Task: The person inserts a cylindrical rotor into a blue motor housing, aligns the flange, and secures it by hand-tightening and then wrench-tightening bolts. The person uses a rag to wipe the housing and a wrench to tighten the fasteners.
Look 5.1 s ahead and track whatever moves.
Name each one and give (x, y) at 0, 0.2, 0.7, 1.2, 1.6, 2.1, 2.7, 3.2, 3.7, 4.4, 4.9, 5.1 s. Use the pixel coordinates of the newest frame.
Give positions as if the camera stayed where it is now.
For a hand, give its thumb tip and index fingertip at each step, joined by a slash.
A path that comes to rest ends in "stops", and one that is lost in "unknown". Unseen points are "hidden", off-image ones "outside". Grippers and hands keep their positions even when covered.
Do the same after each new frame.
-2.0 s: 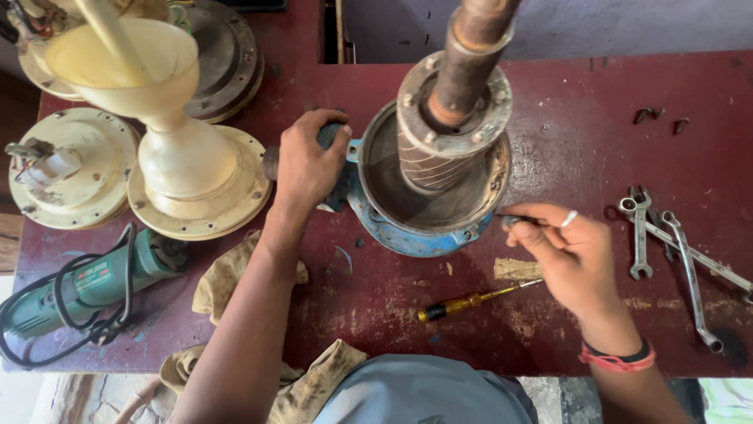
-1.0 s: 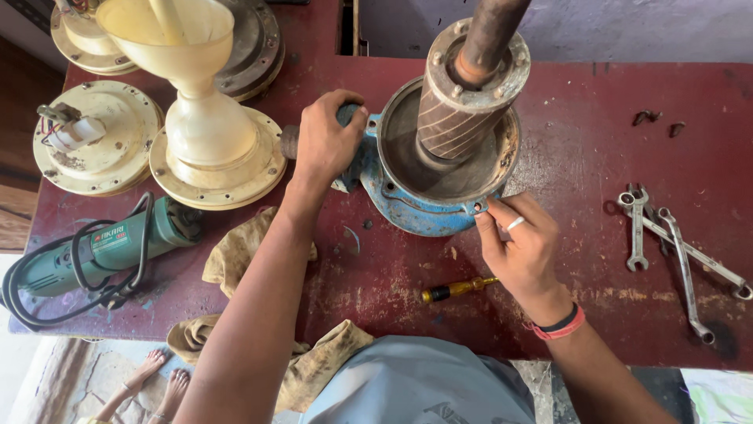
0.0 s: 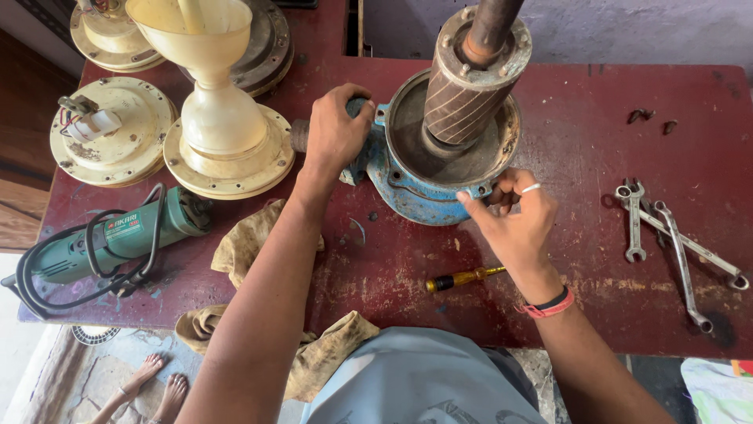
stained beige rag: (244, 259) (244, 259) (244, 259) (244, 259) (244, 259) (274, 274) (238, 204) (270, 259) (275, 246) (272, 240) stops
left hand: (370, 101)/(366, 94) (369, 102)/(366, 95) (370, 102)/(367, 94) (373, 102)/(369, 93) (339, 126)/(324, 110) (267, 253)/(265, 258) (218, 31)/(220, 45) (312, 280)/(309, 221) (331, 202)/(329, 190) (351, 136)/(346, 109) (358, 134)/(354, 103) (356, 133)/(352, 102)
right hand: (468, 192)/(492, 192) (473, 190)/(491, 189) (471, 187)/(493, 190) (476, 185)/(490, 183) (474, 184)/(491, 185) (473, 185)/(492, 186) (475, 189)/(489, 183) (478, 187)/(491, 186) (479, 184)/(496, 186) (479, 191)/(496, 191) stops

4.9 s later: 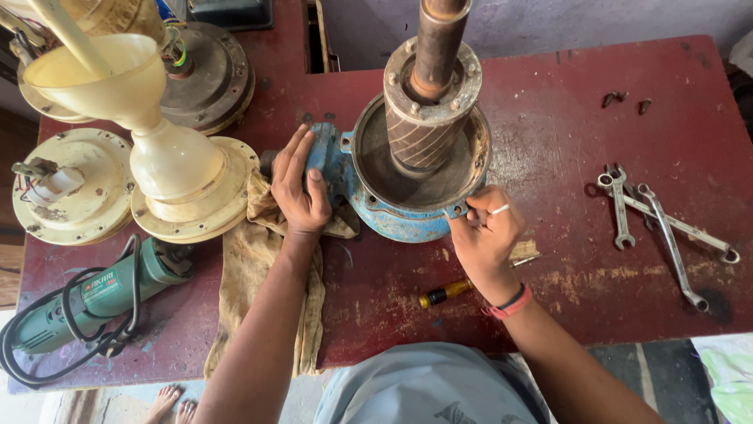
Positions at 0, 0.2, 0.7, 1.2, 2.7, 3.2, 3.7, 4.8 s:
blue pump housing with rotor: (415, 165) (415, 164) (415, 165) (414, 162) (415, 135) (412, 141) (414, 140) (406, 136)
small dark bolt: (644, 106) (644, 106) (644, 106) (644, 106) (644, 106) (636, 106) (508, 189) (357, 200)
left hand: (315, 166)/(309, 133) (313, 166)/(307, 132) (313, 167)/(308, 133) (314, 166)/(308, 132) (336, 178)/(303, 139) (335, 187)/(303, 148) (336, 187)/(303, 148) (365, 199)/(354, 173)
right hand: (452, 202)/(470, 205) (448, 205)/(464, 201) (450, 204)/(463, 202) (452, 198)/(467, 202) (463, 146)/(478, 119) (629, 114)/(640, 102) (511, 185)/(518, 182) (382, 202)/(386, 191)

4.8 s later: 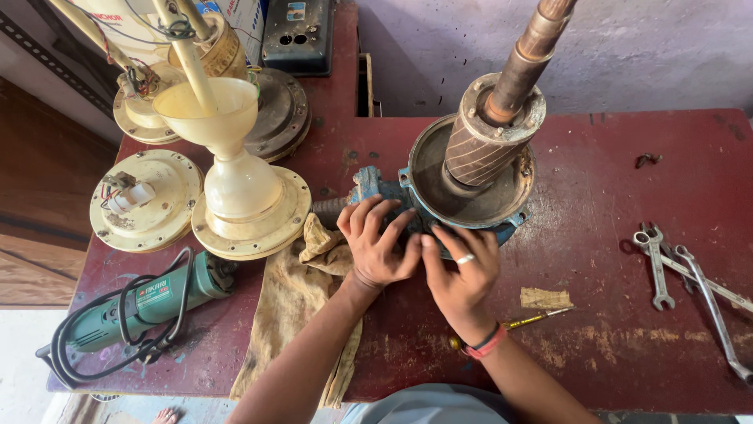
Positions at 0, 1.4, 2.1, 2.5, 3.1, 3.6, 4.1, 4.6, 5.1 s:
small dark bolt: (421, 234) (431, 225) (430, 225) (433, 223) (435, 222) (433, 225) stops
left hand: (417, 234)/(411, 210) (436, 229)/(428, 217) (438, 226)/(432, 214) (440, 225)/(432, 219) (439, 225)/(432, 214) (439, 229)/(430, 216) (431, 230)/(427, 215) (438, 234)/(427, 219) (433, 229)/(427, 217)
right hand: (435, 238)/(441, 229) (524, 227)/(521, 223) (529, 192)/(524, 192) stops

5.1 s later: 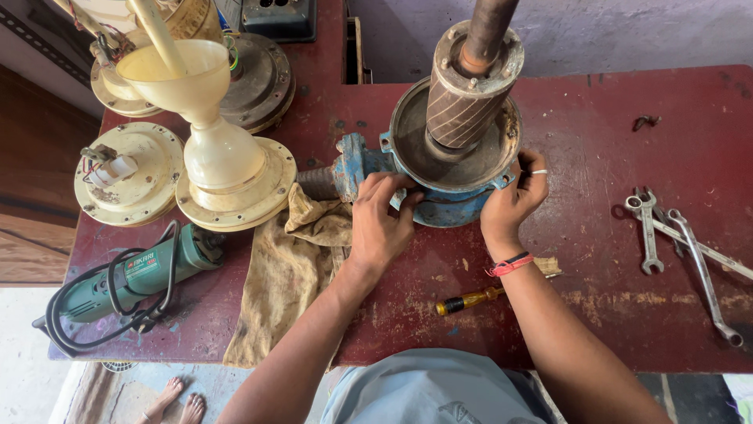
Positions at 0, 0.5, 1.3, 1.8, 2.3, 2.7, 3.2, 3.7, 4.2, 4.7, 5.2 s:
left hand: (417, 195)/(411, 183) (375, 177)/(371, 121) (402, 139)/(411, 94) (404, 140)/(404, 88) (435, 200)/(413, 184) (415, 195)/(421, 180) (421, 195)/(409, 179) (420, 191)/(408, 176) (422, 191)/(405, 177) (420, 190)/(402, 183) (422, 190)/(404, 186)
right hand: (513, 156)/(508, 156) (506, 188)/(530, 103) (488, 189)/(469, 104) (489, 189)/(466, 109) (482, 184)/(471, 104) (485, 184)/(473, 102) (485, 186)/(475, 101) (486, 186)/(476, 101) (485, 184)/(476, 102) (488, 181)/(478, 104) (486, 181)/(476, 110)

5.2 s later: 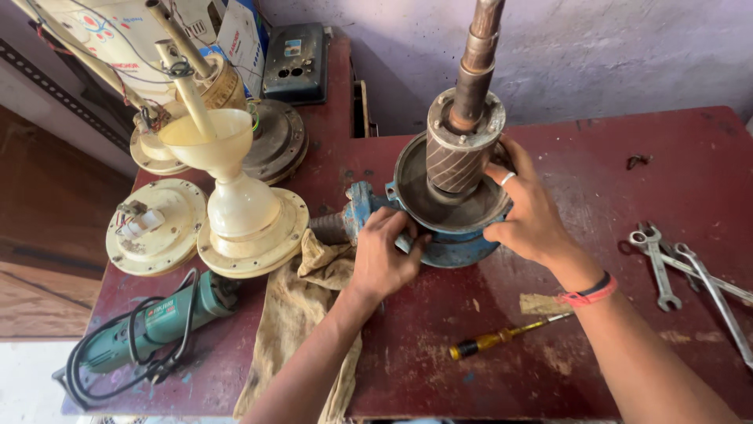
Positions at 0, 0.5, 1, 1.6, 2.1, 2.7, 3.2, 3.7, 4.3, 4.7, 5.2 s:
blue pump housing with rotor: (448, 192) (437, 188) (436, 202) (435, 200) (433, 201) (435, 203) (434, 199) (435, 195) (438, 193) (439, 192) (432, 194)
small dark bolt: (415, 233) (403, 232) (402, 243) (404, 242) (403, 241) (404, 244) (405, 238) (405, 242) (407, 242) (409, 244) (406, 249)
left hand: (426, 240)/(408, 237) (410, 239)/(402, 238) (410, 237)/(397, 232) (415, 237)/(402, 231) (418, 238)/(401, 231) (412, 238)/(403, 228) (416, 236)/(401, 227) (415, 237)/(402, 228) (416, 236)/(402, 224) (417, 238)/(404, 226) (348, 217)/(345, 205)
right hand: (489, 231)/(474, 164) (483, 218)/(479, 186) (476, 225)/(474, 196) (471, 223)/(473, 192) (469, 226)/(471, 191) (470, 227)/(474, 192) (511, 209)/(513, 185) (481, 212)/(491, 207) (481, 210)/(490, 208) (482, 210)/(492, 205) (516, 146)/(510, 142)

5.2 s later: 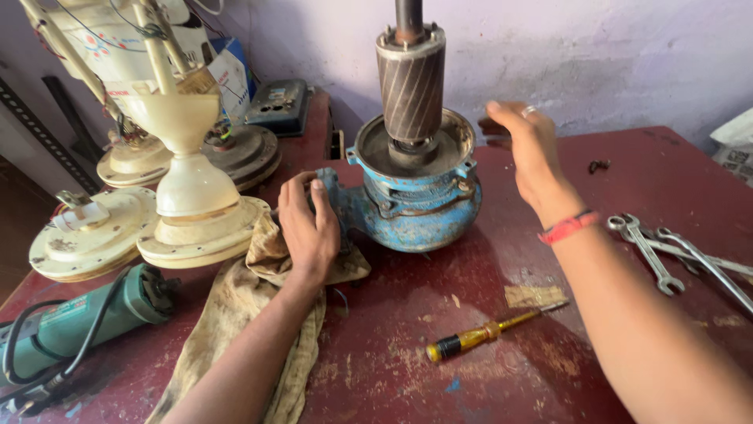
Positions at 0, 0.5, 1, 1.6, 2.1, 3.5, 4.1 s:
blue pump housing with rotor: (411, 157) (411, 162) (430, 189) (423, 165) (427, 144) (370, 183) (372, 194)
small dark bolt: (594, 166) (594, 166) (594, 166) (594, 166) (594, 166) (594, 166) (612, 152)
left hand: (316, 180)/(314, 174) (334, 193)/(319, 170) (335, 207)/(331, 185) (343, 165)/(337, 153) (336, 156)/(330, 148) (330, 146)/(336, 140) (335, 148)/(341, 142)
right hand: (495, 107)/(488, 111) (417, 106)/(415, 118) (435, 142)/(430, 113) (456, 112)/(435, 104) (471, 86)/(451, 94) (522, 162)/(518, 160) (597, 167)/(604, 160)

